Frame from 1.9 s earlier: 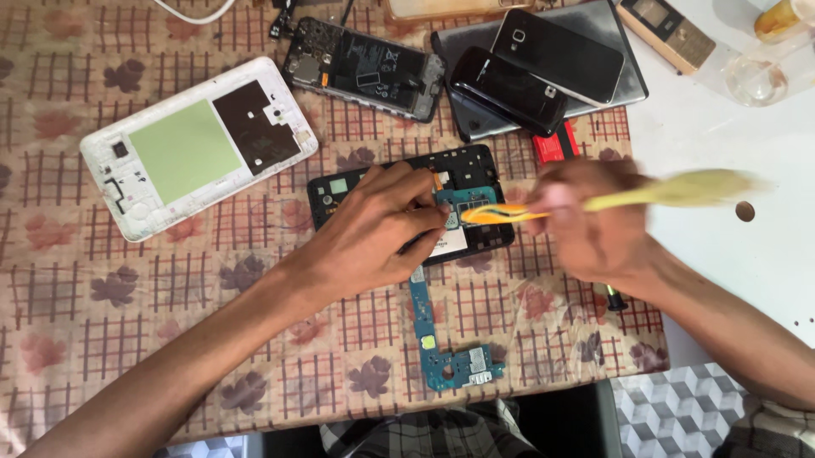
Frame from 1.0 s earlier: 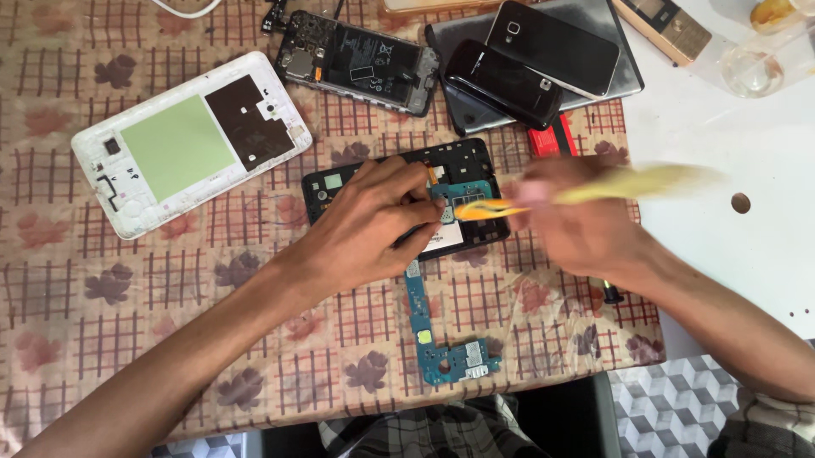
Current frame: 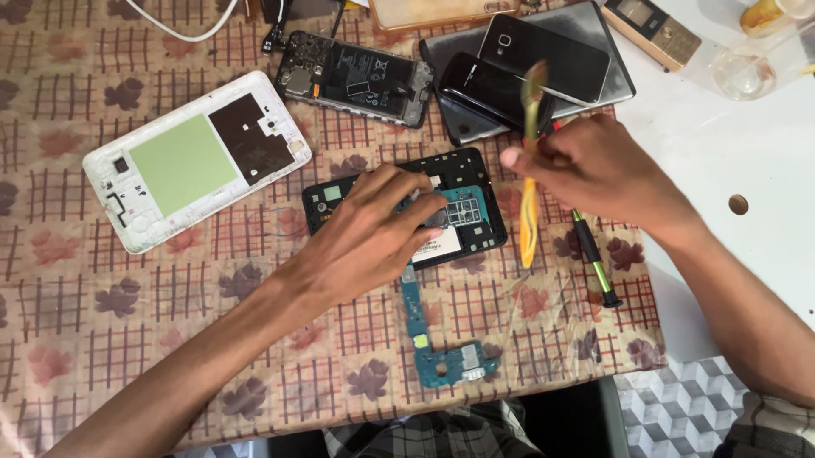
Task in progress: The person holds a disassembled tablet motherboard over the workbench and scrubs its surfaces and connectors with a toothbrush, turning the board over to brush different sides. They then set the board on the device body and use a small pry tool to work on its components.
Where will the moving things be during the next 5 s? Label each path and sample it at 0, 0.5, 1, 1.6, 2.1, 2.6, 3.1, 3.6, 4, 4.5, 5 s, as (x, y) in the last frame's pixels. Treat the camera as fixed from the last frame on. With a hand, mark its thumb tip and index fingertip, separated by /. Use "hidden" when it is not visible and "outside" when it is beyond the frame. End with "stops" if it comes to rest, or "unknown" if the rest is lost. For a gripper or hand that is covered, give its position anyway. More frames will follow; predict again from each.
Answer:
yellow and orange toothbrush: (530, 165) (495, 185) stops
blue tablet motherboard: (409, 276) (407, 279) (437, 125) (426, 126) (432, 125) (419, 262) (410, 269) (394, 269) stops
green and black screwdriver: (587, 242) (587, 242) (587, 242) (587, 242) (587, 242) (587, 242) (587, 242) (587, 242) (613, 245) (483, 219) (471, 229)
left hand: (433, 230)/(435, 206) (440, 235)/(437, 221) (434, 214)/(445, 200) (434, 217)/(436, 207) (428, 219)/(432, 211) (391, 210)/(422, 185) (411, 221)/(418, 197) (414, 227)/(417, 194) (413, 228)/(420, 204) (395, 224)/(402, 193) (392, 274)/(409, 193)
right hand: (515, 164)/(559, 193) (453, 247)/(435, 210) (459, 210)/(462, 199) (450, 216)/(458, 204) (451, 220)/(466, 207) (468, 202)/(481, 203) (469, 211)/(451, 202) (569, 184)/(602, 185) (598, 231)/(633, 223) (505, 226)/(492, 226) (480, 243)/(490, 227)

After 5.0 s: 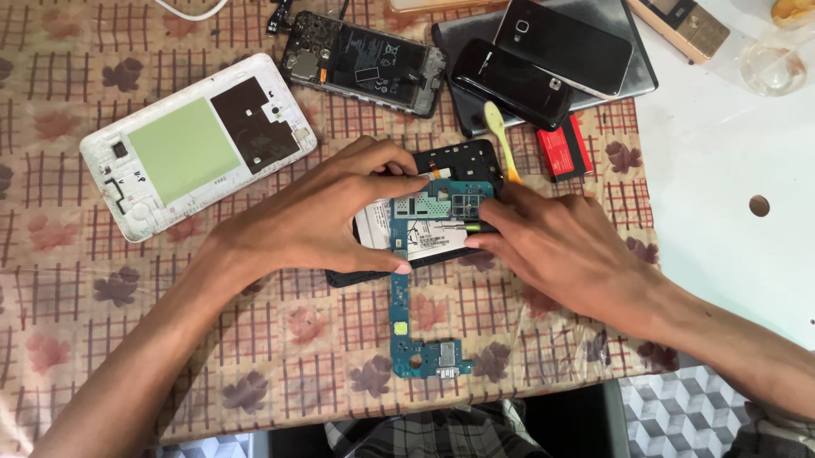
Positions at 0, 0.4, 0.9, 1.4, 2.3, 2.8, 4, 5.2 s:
blue tablet motherboard: (400, 258) (418, 258) (421, 256) (423, 256) (430, 253) stops
green and black screwdriver: (484, 228) (474, 221) (462, 224) (460, 218) (449, 219) (448, 228) (445, 234) (437, 233)
small metal shield plate: (422, 207) (422, 197) (424, 194) (424, 194) (429, 193) stops
left hand: (398, 270)/(418, 186) (417, 269)/(422, 166) (417, 278)/(417, 171) (412, 283)/(417, 172) (423, 278)/(421, 171) (422, 280)/(415, 176) (422, 283)/(421, 172) (419, 276)/(421, 145)
right hand: (489, 240)/(499, 224) (541, 238)/(489, 205) (507, 238)/(485, 220) (520, 242)/(483, 216) (486, 242)/(472, 228) (483, 248)/(469, 247) (467, 248)/(468, 243) (489, 262)/(463, 227)

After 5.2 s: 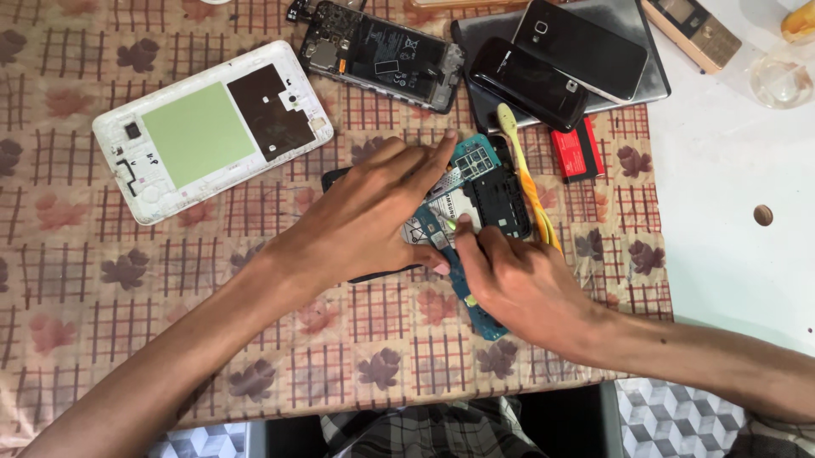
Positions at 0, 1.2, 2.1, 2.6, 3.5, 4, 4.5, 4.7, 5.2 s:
blue tablet motherboard: (444, 248) (442, 250) (449, 252) (454, 254) (459, 252) stops
green and black screwdriver: (455, 226) (476, 207) (471, 218) (479, 227) (466, 255) (478, 241) (505, 219) (499, 220) (493, 224)
left hand: (429, 270)/(438, 139) (435, 268)/(446, 158) (440, 262)/(434, 187) (441, 257)/(430, 187) (451, 252)/(445, 187) (446, 258)/(470, 159) (449, 262)/(466, 157) stops
right hand: (499, 259)/(475, 223) (485, 217)/(486, 209) (487, 227)/(485, 220) (498, 240)/(495, 232) (481, 258)/(482, 261) (482, 250)/(484, 253) (510, 229)/(510, 222) (504, 229)/(504, 224) (494, 228)/(497, 224)

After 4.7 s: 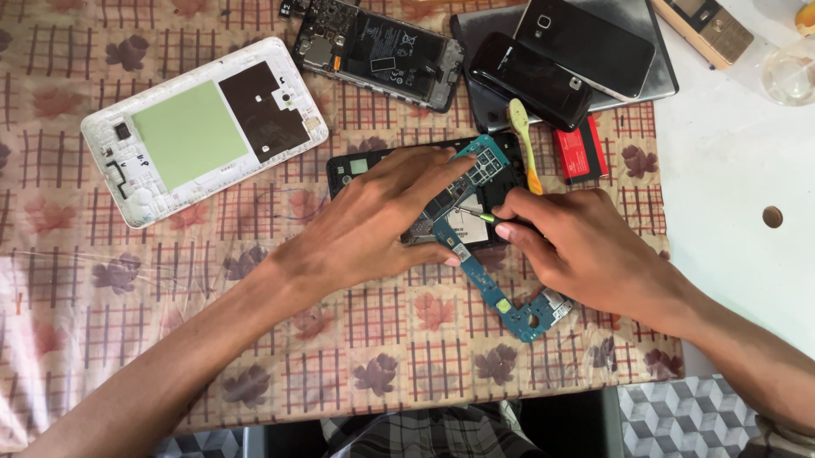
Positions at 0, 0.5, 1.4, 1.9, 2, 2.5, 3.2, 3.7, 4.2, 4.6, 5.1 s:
green and black screwdriver: (500, 223) (494, 226) (484, 232) (500, 212) (501, 212) (500, 209) (514, 198) (508, 213) (495, 235) stops
left hand: (450, 267)/(466, 158) (447, 264)/(462, 161) (452, 262)/(460, 151) (448, 265)/(455, 162) (448, 265)/(455, 165) (443, 260)/(452, 174) (387, 247)/(401, 221) (393, 240)/(432, 167) (425, 253)/(445, 186) (437, 250)/(450, 193) (424, 268)/(421, 191)
right hand: (505, 231)/(506, 226) (495, 231)/(498, 226) (515, 242)/(503, 244) (515, 224)/(514, 213) (528, 227)/(514, 211) (540, 230)/(516, 214) (526, 211)/(520, 194) (519, 228)/(510, 205) (509, 250)/(499, 229) (522, 254)/(499, 229) (517, 245)/(496, 225)

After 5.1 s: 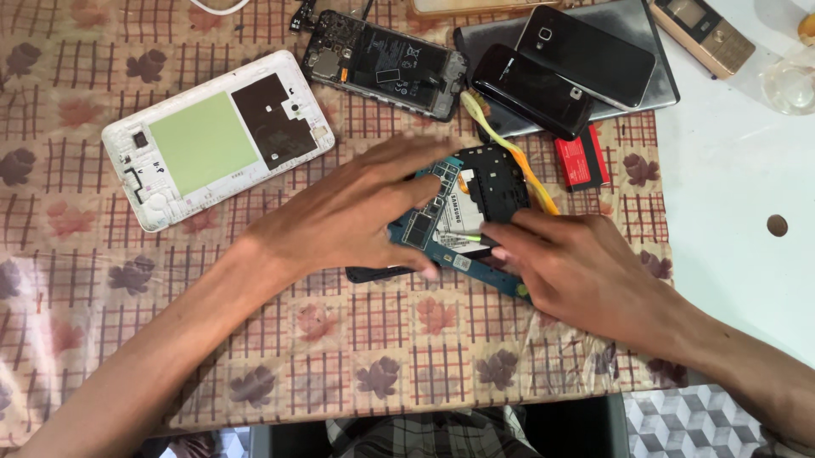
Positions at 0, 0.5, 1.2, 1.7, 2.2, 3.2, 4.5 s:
green and black screwdriver: (489, 240) (488, 239) (486, 242) (484, 247) (477, 240) (483, 247) (466, 256)
left hand: (424, 275)/(422, 199) (408, 270)/(440, 164) (416, 274)/(439, 179) (418, 275)/(440, 185) (417, 272)/(442, 180) stops
right hand: (516, 253)/(495, 233) (508, 253)/(488, 233) (527, 250)/(489, 236) (496, 254)/(497, 272) (534, 242)/(484, 227) (518, 259)/(492, 237) (519, 273)/(493, 258)

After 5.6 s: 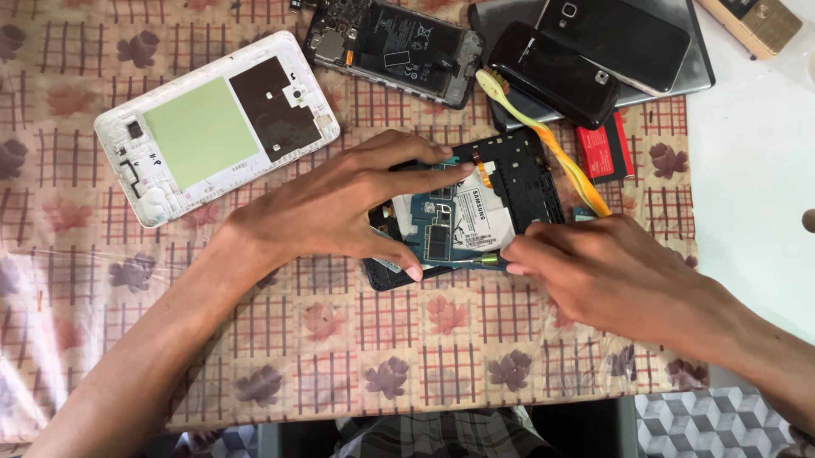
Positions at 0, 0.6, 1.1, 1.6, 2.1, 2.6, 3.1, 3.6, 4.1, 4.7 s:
blue tablet motherboard: (478, 261) (477, 261) (475, 259) (473, 259) (475, 261) (461, 269) (440, 269) (418, 261) (404, 246) (355, 236)
green and black screwdriver: (502, 261) (500, 258) (496, 262) (494, 259) (493, 247) (504, 215) (520, 205) (520, 204) (522, 193) (531, 186)
left hand: (407, 281)/(454, 178) (408, 283)/(451, 189) (416, 278)/(452, 184) (408, 274)/(447, 191) (409, 272)/(445, 194) (395, 245)/(469, 164) (460, 254)/(415, 143) (377, 194)/(436, 149) (442, 251)/(447, 139) (362, 156)/(410, 112)
right hand: (556, 273)/(517, 258) (552, 277)/(516, 257) (549, 275)/(511, 265) (514, 269)/(515, 267) (506, 254)/(519, 257) (510, 228)/(506, 208) (529, 222)/(525, 207) (532, 219)/(525, 202) (516, 210)/(519, 181) (523, 201)/(526, 177)

